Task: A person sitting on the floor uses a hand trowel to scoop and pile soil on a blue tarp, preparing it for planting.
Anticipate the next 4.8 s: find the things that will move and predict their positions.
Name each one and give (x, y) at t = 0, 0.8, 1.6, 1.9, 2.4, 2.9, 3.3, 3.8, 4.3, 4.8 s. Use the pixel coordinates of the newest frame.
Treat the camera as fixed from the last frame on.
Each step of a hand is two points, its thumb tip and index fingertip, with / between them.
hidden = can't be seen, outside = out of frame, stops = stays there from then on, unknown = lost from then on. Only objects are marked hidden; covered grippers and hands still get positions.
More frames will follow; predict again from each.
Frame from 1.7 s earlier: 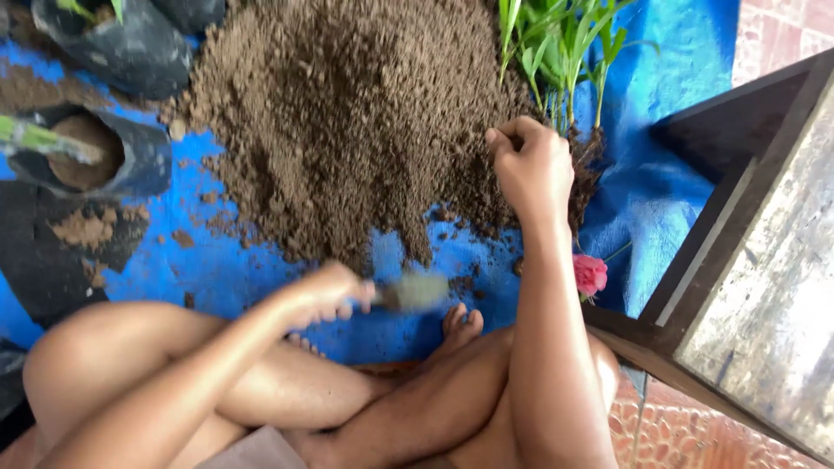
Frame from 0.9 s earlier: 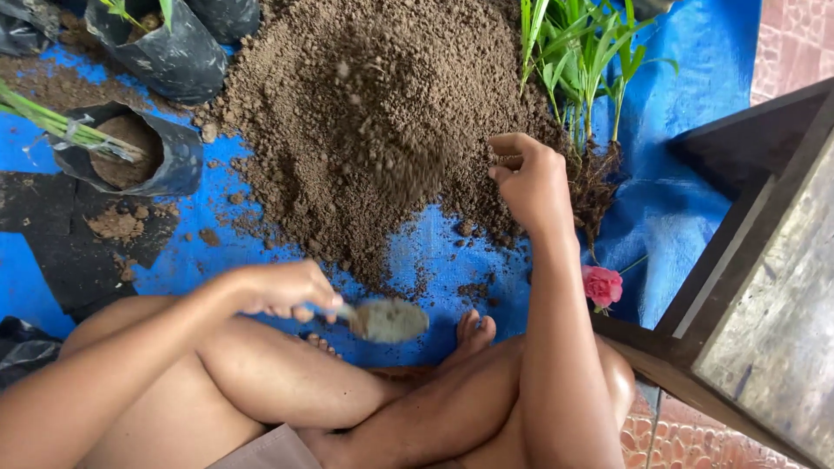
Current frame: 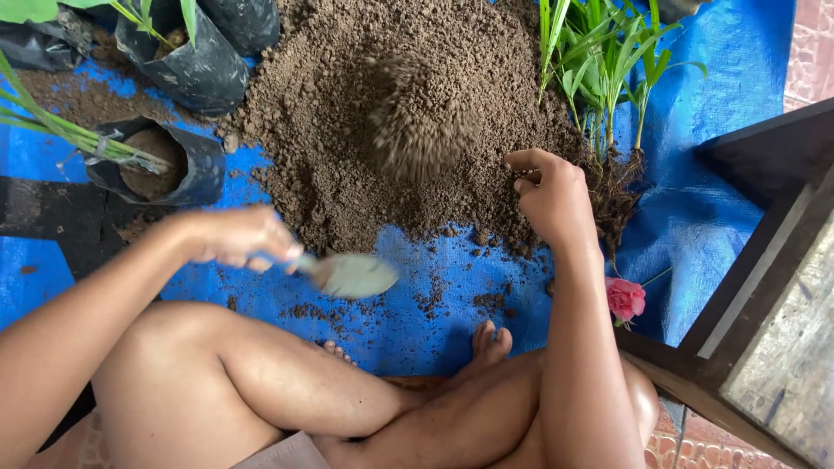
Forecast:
metal hand trowel with blue handle: (339, 274) (363, 244) (414, 180) (440, 260) (461, 127) (519, 224) (489, 109) (454, 216) (438, 103) (286, 208)
left hand: (289, 254)/(288, 272) (318, 220)/(319, 233) (362, 161)/(362, 188) (406, 247)/(400, 263) (420, 137)/(418, 154) (488, 221)/(485, 237) (449, 120)/(457, 142) (425, 211)/(425, 228) (388, 105)/(408, 136) (270, 261)/(256, 254)
right hand: (522, 188)/(509, 161) (520, 191)/(501, 165) (529, 185)/(507, 162) (531, 182)/(508, 159) (603, 170)/(576, 138) (616, 163)/(601, 136) (608, 162)/(594, 135) (595, 163)/(581, 137) (582, 165)/(568, 142) (564, 171)/(553, 147)

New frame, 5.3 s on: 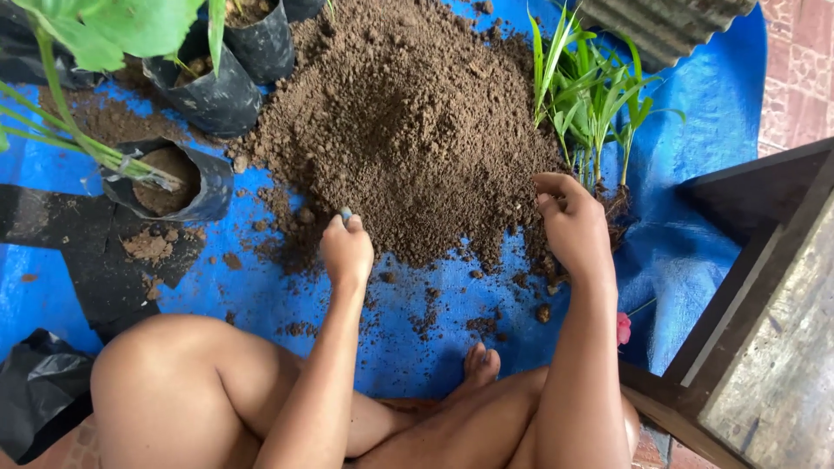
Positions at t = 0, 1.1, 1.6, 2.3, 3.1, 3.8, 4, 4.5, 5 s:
metal hand trowel with blue handle: (345, 215) (269, 213) (376, 106) (382, 250) (370, 157) (384, 167) (341, 258) (411, 222) (378, 121)
left hand: (356, 223)/(348, 223) (290, 236)/(285, 239) (368, 151)/(367, 136) (376, 268)/(377, 284) (369, 180)/(366, 170) (357, 214)/(366, 189) (331, 299)/(324, 290) (420, 221)/(425, 236) (353, 176)/(354, 146)
right hand: (547, 202)/(534, 181) (541, 206)/(529, 186) (539, 210)/(528, 188) (535, 216)/(518, 196) (534, 216)/(518, 200) (527, 226)/(513, 206) (530, 230)/(513, 204) (526, 229)/(512, 206) (496, 213)/(495, 209)

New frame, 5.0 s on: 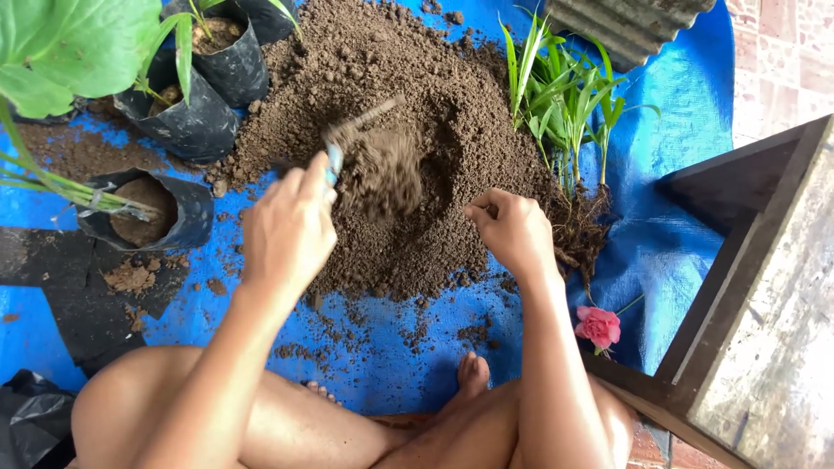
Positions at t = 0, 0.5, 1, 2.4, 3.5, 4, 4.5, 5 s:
metal hand trowel with blue handle: (345, 133) (343, 66) (283, 239) (276, 226) (356, 182) (380, 279) (389, 243) (314, 176)
left hand: (323, 190)/(323, 159) (330, 135)/(328, 122) (283, 297)/(274, 291) (281, 263)/(280, 265) (350, 235)/(344, 208) (386, 297)/(383, 294) (390, 262)/(380, 256) (301, 242)/(291, 225)
right hand: (472, 218)/(472, 214) (482, 226)/(469, 207) (476, 218)/(468, 215) (491, 171)/(496, 203) (498, 187)/(500, 210) (508, 238)/(482, 189) (501, 194)/(487, 189) (501, 181)/(507, 228)

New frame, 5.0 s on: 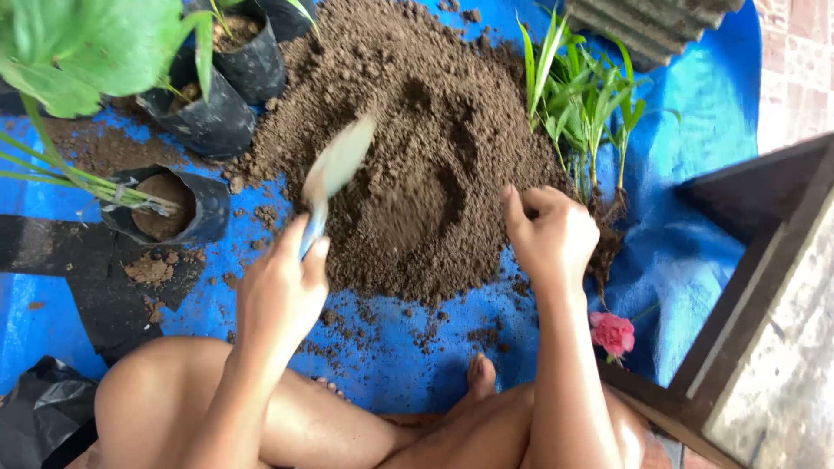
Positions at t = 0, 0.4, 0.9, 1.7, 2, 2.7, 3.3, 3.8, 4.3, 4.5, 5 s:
metal hand trowel with blue handle: (330, 176) (348, 216) (348, 166) (418, 178) (342, 277) (397, 217) (328, 258) (353, 209) (381, 176) (346, 295) (419, 260)
left hand: (316, 241)/(306, 225) (350, 222)/(354, 228) (344, 218)/(331, 197) (375, 215)/(385, 188) (318, 333)/(335, 328) (402, 231)/(403, 251) (332, 278)/(334, 302) (359, 224)/(352, 223) (370, 226)/(361, 211) (328, 333)/(325, 354) (425, 260)/(434, 280)
right hand: (516, 184)/(521, 232) (481, 185)/(509, 177) (444, 217)/(469, 189) (475, 247)/(478, 228) (479, 254)/(480, 227) (481, 242)/(487, 195) (482, 251)/(478, 203) (478, 247)/(477, 208) (483, 254)/(479, 213) (488, 254)/(483, 212) (490, 256)/(500, 217)

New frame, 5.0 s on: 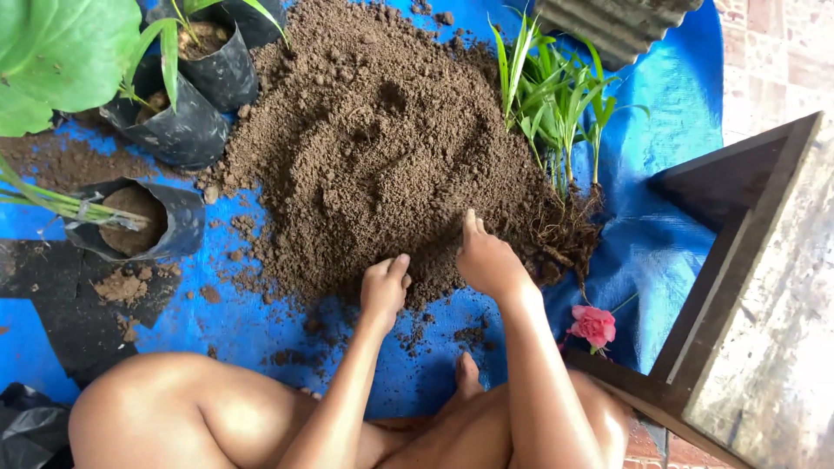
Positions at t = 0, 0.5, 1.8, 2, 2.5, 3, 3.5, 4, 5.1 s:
metal hand trowel with blue handle: (395, 258) (347, 175) (265, 204) (277, 261) (324, 220) (265, 209) (298, 207) (319, 162) (333, 127)
left hand: (401, 257)/(411, 277) (334, 240)/(327, 222) (255, 265)/(248, 247) (282, 292)/(293, 300) (332, 236)/(324, 233) (274, 265)/(265, 255) (301, 215)/(308, 230) (304, 231)/(302, 207) (322, 196)/(319, 160)
right hand: (464, 250)/(473, 212) (469, 229)/(466, 190) (417, 239)/(430, 212) (425, 248)/(431, 218) (436, 252)/(435, 221) (442, 254)/(436, 226) (443, 256)/(423, 225) (448, 255)/(429, 228) (447, 255)/(430, 232)

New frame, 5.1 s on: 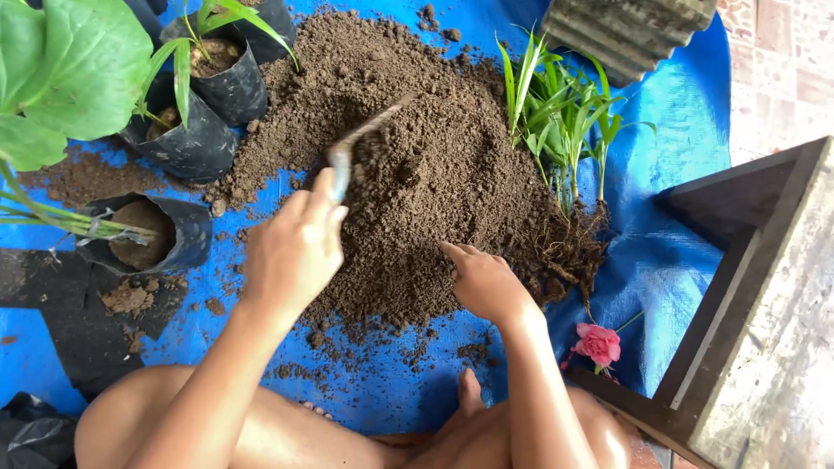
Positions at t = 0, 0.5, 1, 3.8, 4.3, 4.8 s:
metal hand trowel with blue handle: (352, 141) (375, 199) (349, 245) (385, 217) (311, 240) (324, 252)
left hand: (339, 209)/(336, 174) (353, 260)/(350, 225) (338, 285)/(335, 266) (358, 261)/(350, 267) (268, 290)/(269, 278) (296, 291)/(301, 284)
right hand: (461, 269)/(444, 244) (462, 263)/(442, 237) (566, 243)/(552, 225) (290, 396)/(274, 397) (339, 370)/(333, 352) (421, 181)/(432, 154)

